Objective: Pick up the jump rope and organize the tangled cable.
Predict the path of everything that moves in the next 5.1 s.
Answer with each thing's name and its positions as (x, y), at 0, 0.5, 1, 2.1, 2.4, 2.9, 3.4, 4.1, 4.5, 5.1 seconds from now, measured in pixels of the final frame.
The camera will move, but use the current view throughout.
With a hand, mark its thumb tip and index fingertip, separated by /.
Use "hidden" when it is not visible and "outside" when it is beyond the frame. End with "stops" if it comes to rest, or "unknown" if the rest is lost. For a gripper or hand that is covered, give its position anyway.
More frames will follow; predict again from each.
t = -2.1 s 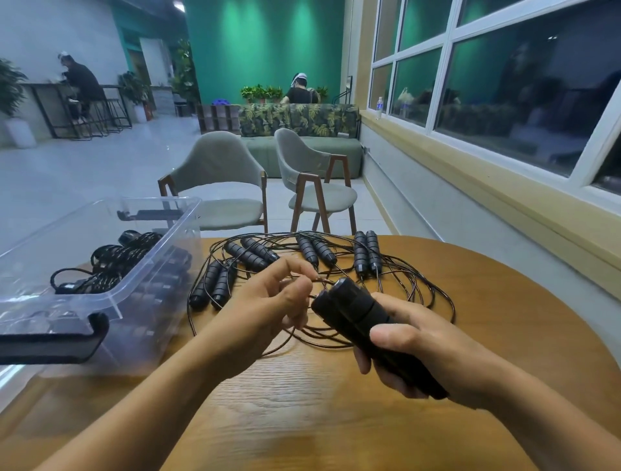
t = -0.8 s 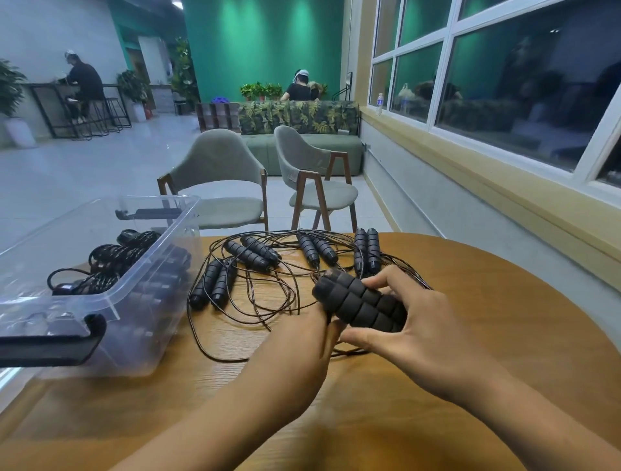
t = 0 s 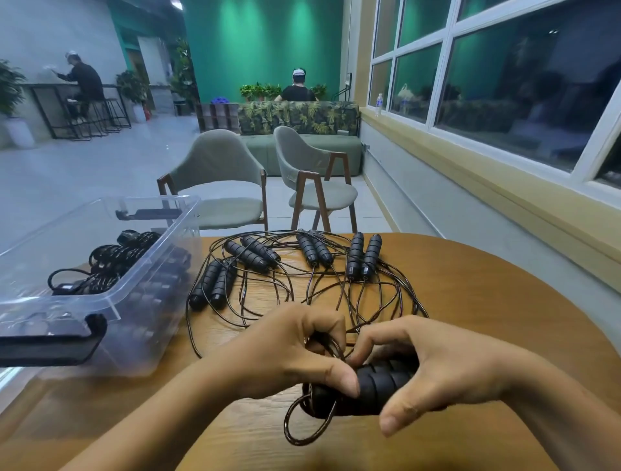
black jump rope with foam handles: (364, 388) (362, 363) (359, 352) (380, 285) (383, 284) (379, 330) (378, 404) (387, 302) (395, 287) (375, 304)
left hand: (356, 388)/(331, 366) (336, 293)/(322, 330) (334, 290)/(359, 304) (341, 291)/(337, 316) (347, 302)/(336, 320) (365, 341)/(345, 342) (373, 369)/(342, 362) (343, 303)/(350, 330) (348, 309)/(351, 322) (357, 329)/(342, 340)
right hand: (380, 420)/(352, 368) (364, 393)/(336, 297) (363, 370)/(330, 276) (378, 292)/(376, 231) (373, 291)/(374, 236) (358, 335)/(343, 294) (386, 402)/(340, 392) (395, 283)/(351, 268) (399, 274)/(373, 249) (365, 310)/(360, 267)

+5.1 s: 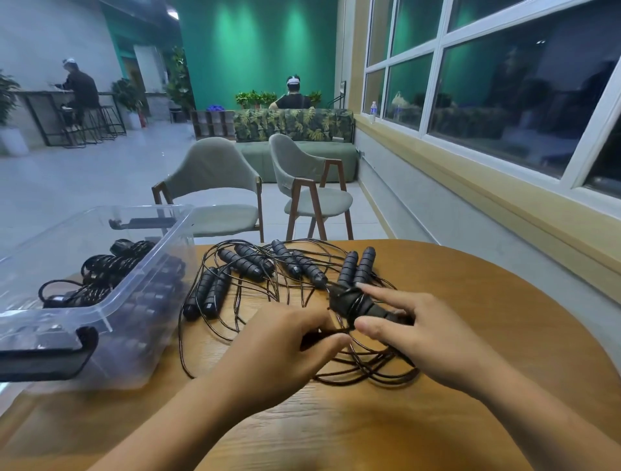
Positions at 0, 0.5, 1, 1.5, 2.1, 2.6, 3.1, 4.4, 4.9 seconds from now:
black jump rope with foam handles: (369, 313) (361, 399) (368, 378) (391, 298) (381, 295) (358, 375) (361, 406) (380, 300) (361, 368)
left hand: (351, 338)/(336, 350) (362, 392)/(332, 370) (331, 317)/(323, 345) (341, 315)/(336, 340) (337, 322)/(334, 330) (341, 351)/(331, 345) (340, 316)/(336, 339) (344, 325)/(336, 334) (354, 377)/(333, 363)
right hand: (359, 319)/(353, 276) (353, 403)/(324, 373) (389, 379)/(325, 361) (404, 278)/(361, 259) (378, 289)/(375, 260) (350, 373)/(332, 343) (373, 401)/(326, 380) (381, 281)/(374, 246) (338, 364)/(317, 321)

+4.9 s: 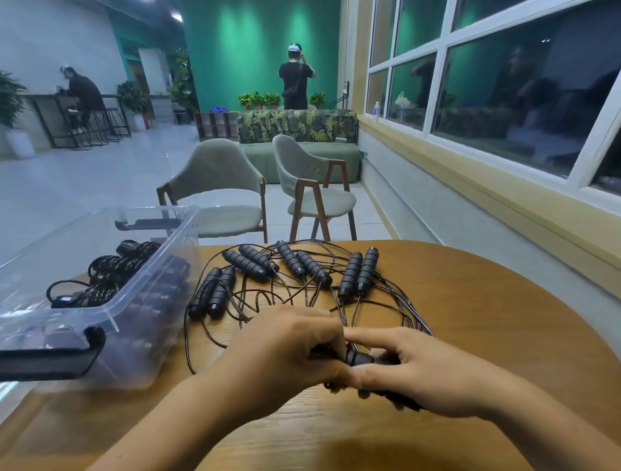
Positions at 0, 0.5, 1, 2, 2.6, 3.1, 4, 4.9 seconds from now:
black jump rope with foam handles: (367, 369) (364, 416) (379, 348) (382, 295) (371, 363) (386, 424) (372, 371) (416, 309)
left hand: (360, 379)/(338, 364) (355, 366)/(333, 354) (340, 304)/(344, 329) (362, 344)/(354, 359) (354, 357)/(343, 355) (370, 386)/(355, 372) (322, 348)/(328, 357) (342, 312)/(346, 299)
right hand: (343, 366)/(322, 322) (371, 411)/(317, 376) (390, 327)/(318, 306) (374, 293)/(385, 258) (355, 374)/(347, 333) (398, 430)/(364, 413) (387, 354)/(329, 302) (416, 283)/(354, 289)

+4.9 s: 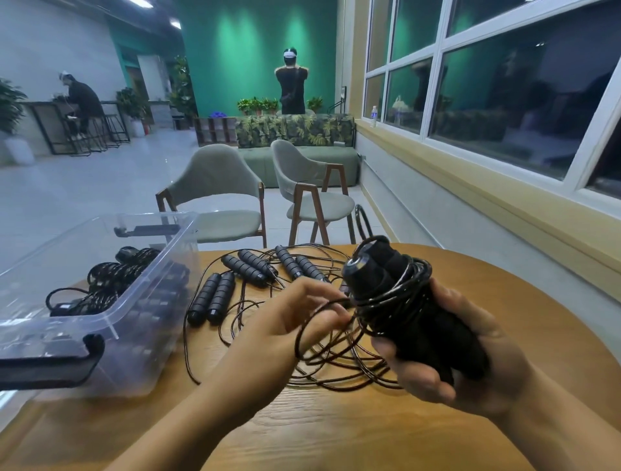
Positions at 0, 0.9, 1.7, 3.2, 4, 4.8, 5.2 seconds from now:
black jump rope with foam handles: (412, 313) (419, 307) (434, 292) (458, 263) (392, 313) (376, 321) (359, 380)
left hand: (340, 317)/(344, 304) (309, 283)/(294, 299) (278, 279)/(278, 287) (282, 281)/(289, 290) (345, 368)/(342, 299) (351, 368)/(359, 347) (352, 379)/(340, 368)
right hand: (412, 287)/(351, 293) (412, 282)/(352, 289) (428, 271)/(369, 276) (471, 241)/(423, 232) (396, 288)/(344, 295) (371, 305)/(363, 261) (341, 346)/(320, 326)

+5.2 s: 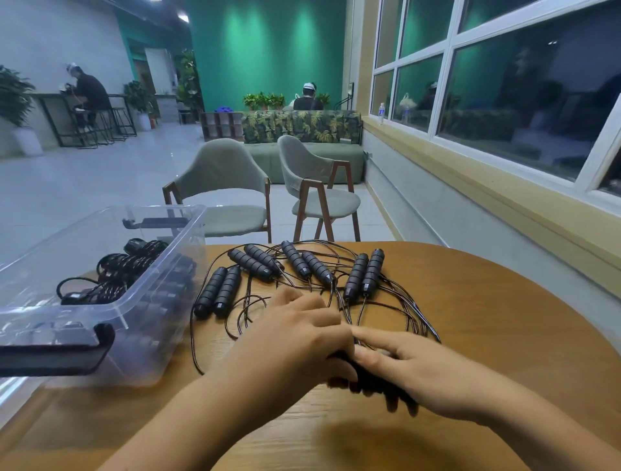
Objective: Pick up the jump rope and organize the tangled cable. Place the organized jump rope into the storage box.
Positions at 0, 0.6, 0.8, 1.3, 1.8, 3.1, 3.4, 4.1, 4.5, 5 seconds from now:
black jump rope with foam handles: (369, 377) (364, 424) (374, 435) (390, 322) (366, 323) (92, 244) (76, 271) (93, 295) (92, 302) (89, 306)
left hand: (362, 376)/(349, 364) (346, 358)/(346, 351) (342, 383)/(345, 367) (341, 326)/(364, 338) (352, 336)/(359, 321) (53, 212)/(66, 215) (27, 228)/(33, 217) (58, 299)/(62, 281) (70, 315)/(66, 299) (69, 316)/(76, 308)
right hand: (351, 342)/(330, 322) (368, 398)/(324, 391) (384, 428)/(335, 429) (407, 263)/(341, 321) (370, 318)/(359, 298) (67, 226)/(109, 252) (39, 252)/(106, 265) (34, 306)/(94, 302) (76, 315)/(100, 299) (102, 305)/(89, 301)

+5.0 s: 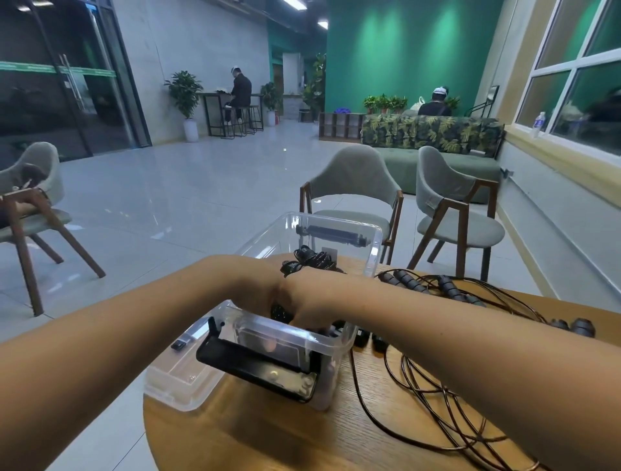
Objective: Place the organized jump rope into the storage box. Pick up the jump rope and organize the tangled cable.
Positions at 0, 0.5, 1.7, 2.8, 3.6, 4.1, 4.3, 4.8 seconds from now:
black jump rope with foam handles: (286, 314) (297, 322) stops
black jump rope with foam handles: (572, 328) (572, 328) (572, 328) (619, 339) outside outside outside outside
left hand: (268, 318)/(271, 310) (282, 299)/(261, 295) outside/(616, 383) outside/(614, 325) outside outside outside outside
right hand: (297, 317)/(295, 314) (300, 302)/(312, 300) outside outside outside outside outside outside

